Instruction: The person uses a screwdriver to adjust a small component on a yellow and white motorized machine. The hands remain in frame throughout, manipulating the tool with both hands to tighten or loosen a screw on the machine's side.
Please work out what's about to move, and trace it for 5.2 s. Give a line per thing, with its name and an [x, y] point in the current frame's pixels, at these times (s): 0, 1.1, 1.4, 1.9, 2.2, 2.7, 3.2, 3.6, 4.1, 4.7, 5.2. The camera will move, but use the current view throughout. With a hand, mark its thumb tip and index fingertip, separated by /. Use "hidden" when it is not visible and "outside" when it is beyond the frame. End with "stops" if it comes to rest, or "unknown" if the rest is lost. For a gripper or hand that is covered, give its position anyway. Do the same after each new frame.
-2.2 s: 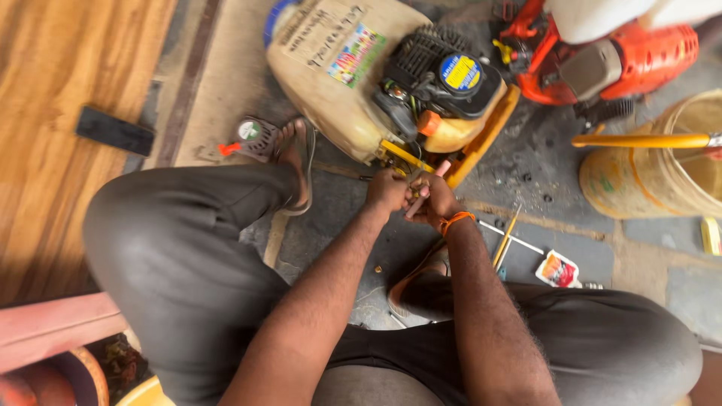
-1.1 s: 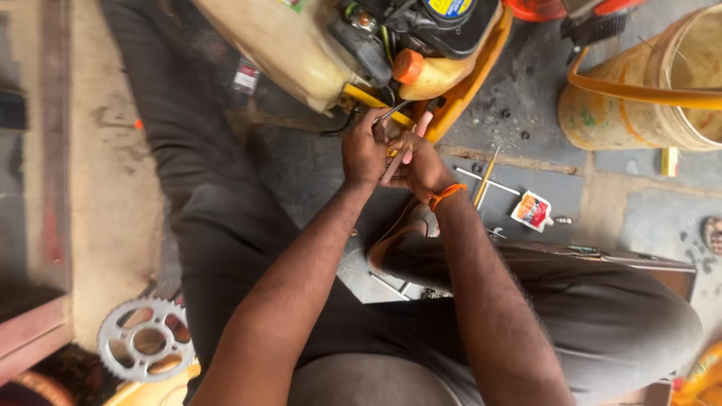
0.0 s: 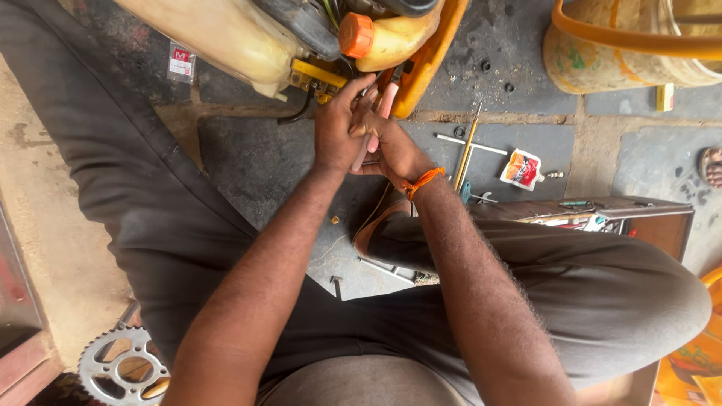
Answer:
left hand: [379, 107]/[372, 74] [370, 109]/[370, 86] [376, 88]/[372, 84] [391, 75]/[387, 86] [371, 83]/[371, 103] [360, 107]/[365, 100] [357, 114]/[362, 105] [362, 106]/[361, 103] [366, 83]/[363, 86] [364, 105]/[363, 102] [367, 102]/[362, 101]

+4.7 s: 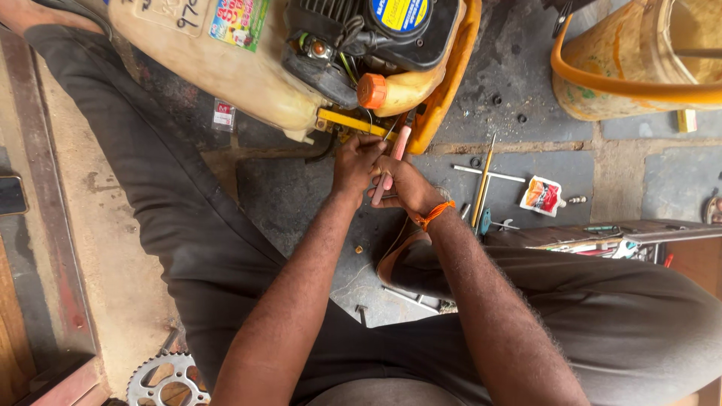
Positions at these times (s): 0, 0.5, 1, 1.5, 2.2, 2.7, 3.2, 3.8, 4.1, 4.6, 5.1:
thin metal hand tool: [389, 132] [391, 134] [390, 134] [393, 131] [374, 139] [383, 135] [383, 129] [387, 131] [389, 129] hidden hidden
left hand: [383, 143]/[381, 141] [385, 141]/[381, 140] [384, 139]/[379, 141] [387, 140]/[385, 140] [372, 153]/[374, 144] [382, 142]/[373, 141] [379, 142]/[376, 135] [391, 141]/[388, 130] [397, 136]/[390, 125] [390, 127]/[391, 140] [408, 113]/[407, 117]

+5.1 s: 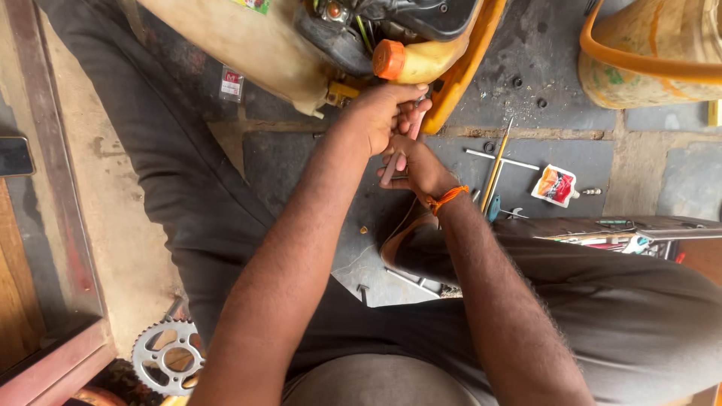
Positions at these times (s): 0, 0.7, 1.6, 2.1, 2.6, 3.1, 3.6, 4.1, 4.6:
thin metal hand tool: hidden hidden [398, 112] [398, 112] [399, 111] [394, 113] [392, 126] [393, 102] [398, 105]
left hand: [424, 89]/[422, 93] [410, 97]/[406, 115] [386, 127]/[391, 128] [386, 125]/[393, 125] [393, 118]/[396, 121] [389, 122]/[391, 112] [375, 141]/[383, 138] [386, 111]/[383, 115] [392, 117]/[389, 109]

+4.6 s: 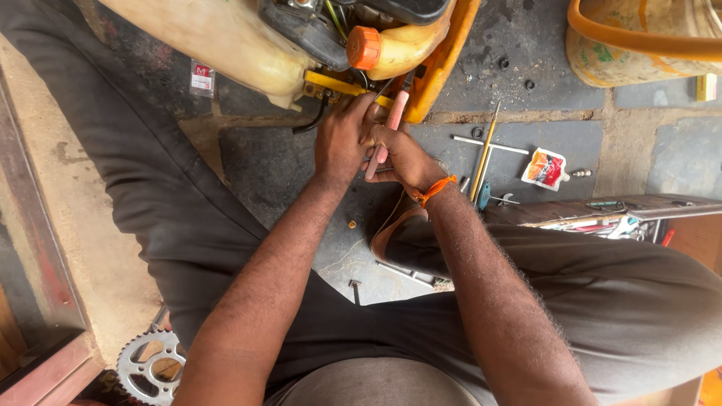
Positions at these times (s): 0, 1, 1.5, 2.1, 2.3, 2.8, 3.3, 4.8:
left hand: [374, 106]/[370, 97] [392, 88]/[391, 106] [371, 110]/[381, 108] [377, 110]/[384, 108] [374, 105]/[380, 108] [384, 121]/[385, 96] [374, 102]/[380, 98] [371, 123]/[372, 116]

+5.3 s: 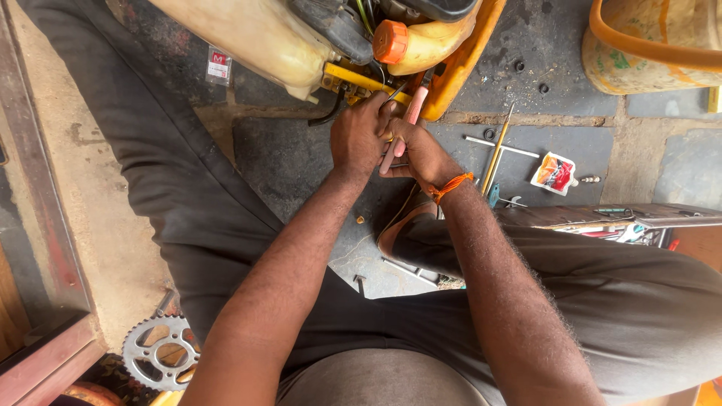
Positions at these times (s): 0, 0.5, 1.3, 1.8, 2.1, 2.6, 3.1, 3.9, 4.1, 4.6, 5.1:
left hand: [396, 101]/[386, 112] [394, 101]/[389, 109] [405, 104]/[408, 95] [418, 80]/[419, 91] [399, 87]/[399, 100] [385, 111]/[396, 106] [387, 111]/[396, 112] [391, 109]/[395, 107] [391, 106]/[390, 103] [388, 103]/[385, 93] [388, 103]/[386, 90]

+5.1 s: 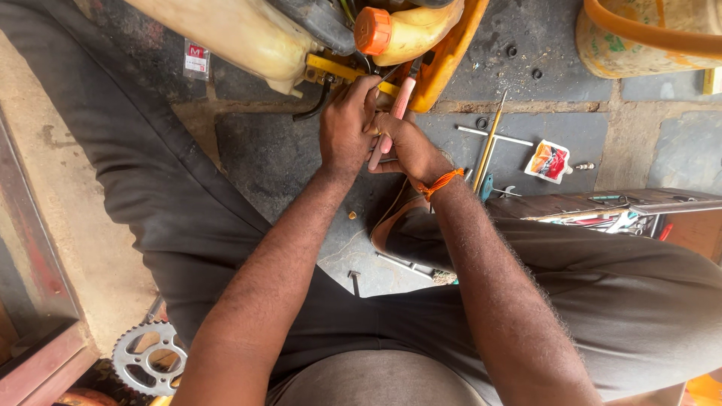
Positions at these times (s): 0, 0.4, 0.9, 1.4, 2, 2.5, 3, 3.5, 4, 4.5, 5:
left hand: [377, 93]/[374, 79] [379, 90]/[380, 76] [395, 91]/[390, 78] [385, 90]/[392, 96] [414, 64]/[405, 84] [383, 72]/[383, 90] [379, 85]/[386, 93] [380, 101]/[381, 91] [392, 106]/[390, 85] [381, 108]/[385, 92] [379, 89]/[385, 80]

